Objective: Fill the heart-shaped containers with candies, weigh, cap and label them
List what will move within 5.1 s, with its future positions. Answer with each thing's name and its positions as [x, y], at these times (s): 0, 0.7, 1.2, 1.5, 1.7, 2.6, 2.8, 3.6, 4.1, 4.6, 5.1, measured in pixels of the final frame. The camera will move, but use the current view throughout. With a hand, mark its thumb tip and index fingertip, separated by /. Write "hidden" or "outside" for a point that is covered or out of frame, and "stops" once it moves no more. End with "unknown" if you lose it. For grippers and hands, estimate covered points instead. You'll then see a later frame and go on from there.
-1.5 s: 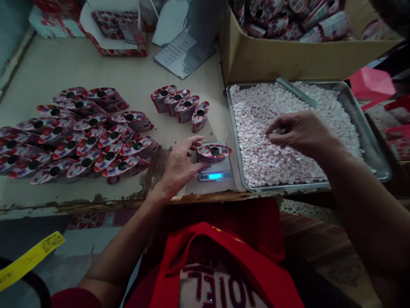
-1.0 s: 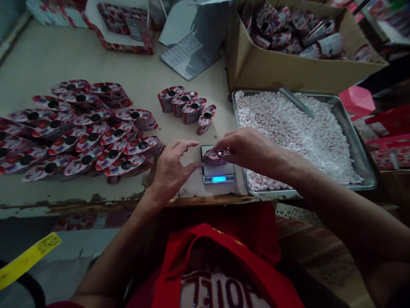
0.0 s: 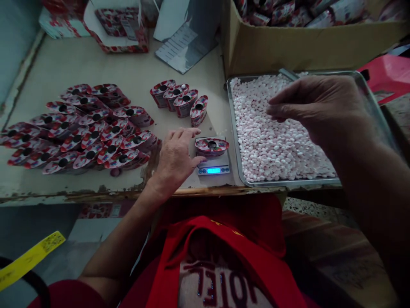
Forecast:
red and pink candy container: [211, 146] [155, 124] [141, 123] stops
red and pink candy container: [199, 110] [196, 110] [214, 145] [214, 145] [214, 145] [212, 146] [214, 145] [214, 145] [214, 145] [213, 146] [211, 146]
left hand: [203, 156]/[201, 133] [154, 125]/[158, 118] [174, 140]/[177, 129] [185, 146]/[186, 137] [187, 147]/[187, 134] [202, 157]/[202, 136] [199, 157]/[198, 137] [193, 136]/[199, 137] [182, 130]/[184, 131] [204, 137]/[209, 132] [184, 139]/[185, 132]
right hand: [266, 111]/[269, 106] [200, 114]/[202, 117] [245, 140]/[246, 132] [275, 141]/[272, 137] [282, 126]/[287, 126] [220, 141]/[216, 141] [220, 141]/[209, 143] [252, 156]/[251, 151] [271, 143]/[265, 142] [226, 136]/[213, 134] [229, 136]/[225, 138]

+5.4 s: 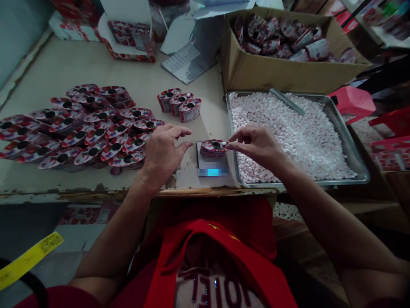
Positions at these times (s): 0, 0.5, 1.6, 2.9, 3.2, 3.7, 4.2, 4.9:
red and pink candy container: [213, 148] [212, 147] [211, 142] hidden hidden [161, 136] stops
red and pink candy container: [190, 110] [190, 110] [190, 110] [190, 110] [190, 110] [190, 110] [221, 145] [236, 120]
left hand: [191, 142]/[191, 134] [203, 152]/[204, 135] [212, 146]/[211, 138] unknown
right hand: [226, 145]/[230, 145] [220, 142]/[219, 143] [213, 129]/[212, 131] [256, 142]/[250, 141] [279, 128]/[277, 127] [261, 122]/[263, 120] unknown

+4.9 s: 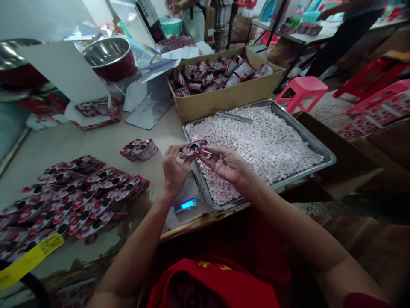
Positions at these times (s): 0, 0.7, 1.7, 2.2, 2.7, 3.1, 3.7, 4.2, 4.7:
red and pink candy container: [193, 150] [137, 199] stops
red and pink candy container: [145, 150] [145, 150] [141, 153] [171, 186] [173, 185] [173, 185] [175, 184] [159, 168] [133, 160]
red and pink candy container: [131, 149] [131, 149] [127, 153] [138, 148] [166, 155] [168, 158] [168, 158] [165, 155] [177, 184]
left hand: [194, 153]/[189, 146] [137, 205]/[130, 195] [116, 160]/[115, 142] [137, 159]/[131, 141] [163, 157]/[167, 149] [150, 179]/[150, 164] [174, 192]/[166, 176] [157, 171]/[153, 166] [135, 164]/[129, 152]
right hand: [210, 150]/[207, 144] [144, 163]/[163, 163] [144, 153]/[143, 148] [177, 185]/[181, 188] [191, 171]/[196, 170] [187, 176]/[190, 174] [178, 180]/[183, 177] [165, 162]/[168, 154] [180, 185]/[188, 186]

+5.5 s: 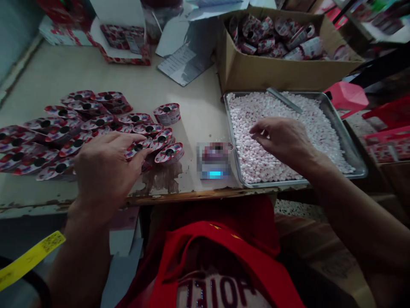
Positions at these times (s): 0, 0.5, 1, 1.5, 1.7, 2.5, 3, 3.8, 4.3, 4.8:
red and pink candy container: [215, 153] [215, 153] [215, 153] [215, 153] [215, 153] [215, 153] [219, 152] [219, 154] [174, 123] [176, 122]
left hand: [149, 147]/[146, 139] [183, 152]/[185, 144] [199, 164]/[200, 156] [189, 164]/[193, 154] [179, 165]/[182, 160] [187, 136]/[191, 139] [222, 151]/[223, 148] [139, 182]/[131, 175] [151, 181]/[154, 183] [157, 181]/[159, 181]
right hand: [253, 138]/[247, 136] [265, 137]/[265, 136] [235, 140]/[234, 141] [221, 146]/[220, 143] [255, 118]/[256, 120] [295, 143]/[290, 136] [253, 129]/[253, 141] [232, 157]/[232, 131] [174, 129]/[172, 121] [214, 171]/[209, 168]

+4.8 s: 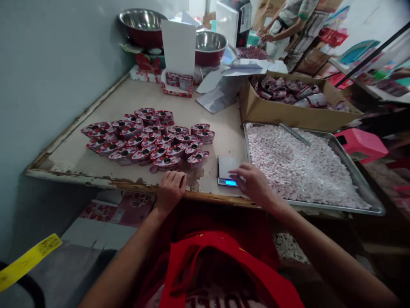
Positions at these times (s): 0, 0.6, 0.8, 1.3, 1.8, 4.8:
small digital scale: [229, 172] [228, 172] [229, 171] [224, 159] [225, 112] [225, 113]
left hand: [184, 177]/[184, 177] [182, 178]/[183, 179] [184, 178]/[184, 178] [183, 178]/[184, 183] [169, 183]/[166, 174] unknown
right hand: [231, 176]/[227, 174] [223, 188]/[219, 188] [225, 185]/[223, 166] [224, 164]/[218, 140] [220, 121]/[221, 111] [127, 90]/[127, 94]

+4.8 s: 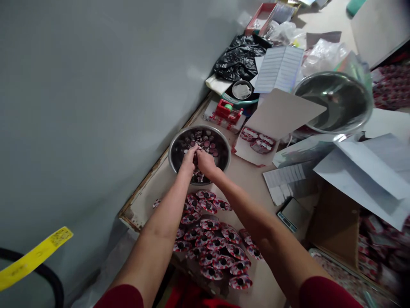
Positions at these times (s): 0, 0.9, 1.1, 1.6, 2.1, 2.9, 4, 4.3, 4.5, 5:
handful of small round caps: [196, 159] [196, 153] [193, 157] [198, 175] [233, 261] [235, 262] [239, 259] [222, 249] [215, 249] [217, 263]
small round cap: hidden hidden [212, 159] [225, 178] [260, 245] hidden hidden hidden hidden hidden
small round cap: hidden hidden hidden hidden hidden hidden [243, 267] [252, 257] [241, 247] hidden
right hand: [199, 158]/[196, 156] [214, 164]/[210, 158] [211, 160]/[211, 158] [226, 181]/[222, 182] [266, 246]/[259, 242] [251, 267]/[245, 261] [253, 271]/[246, 267] [250, 259]/[248, 255] [243, 251]/[241, 251] [234, 256]/[233, 251]

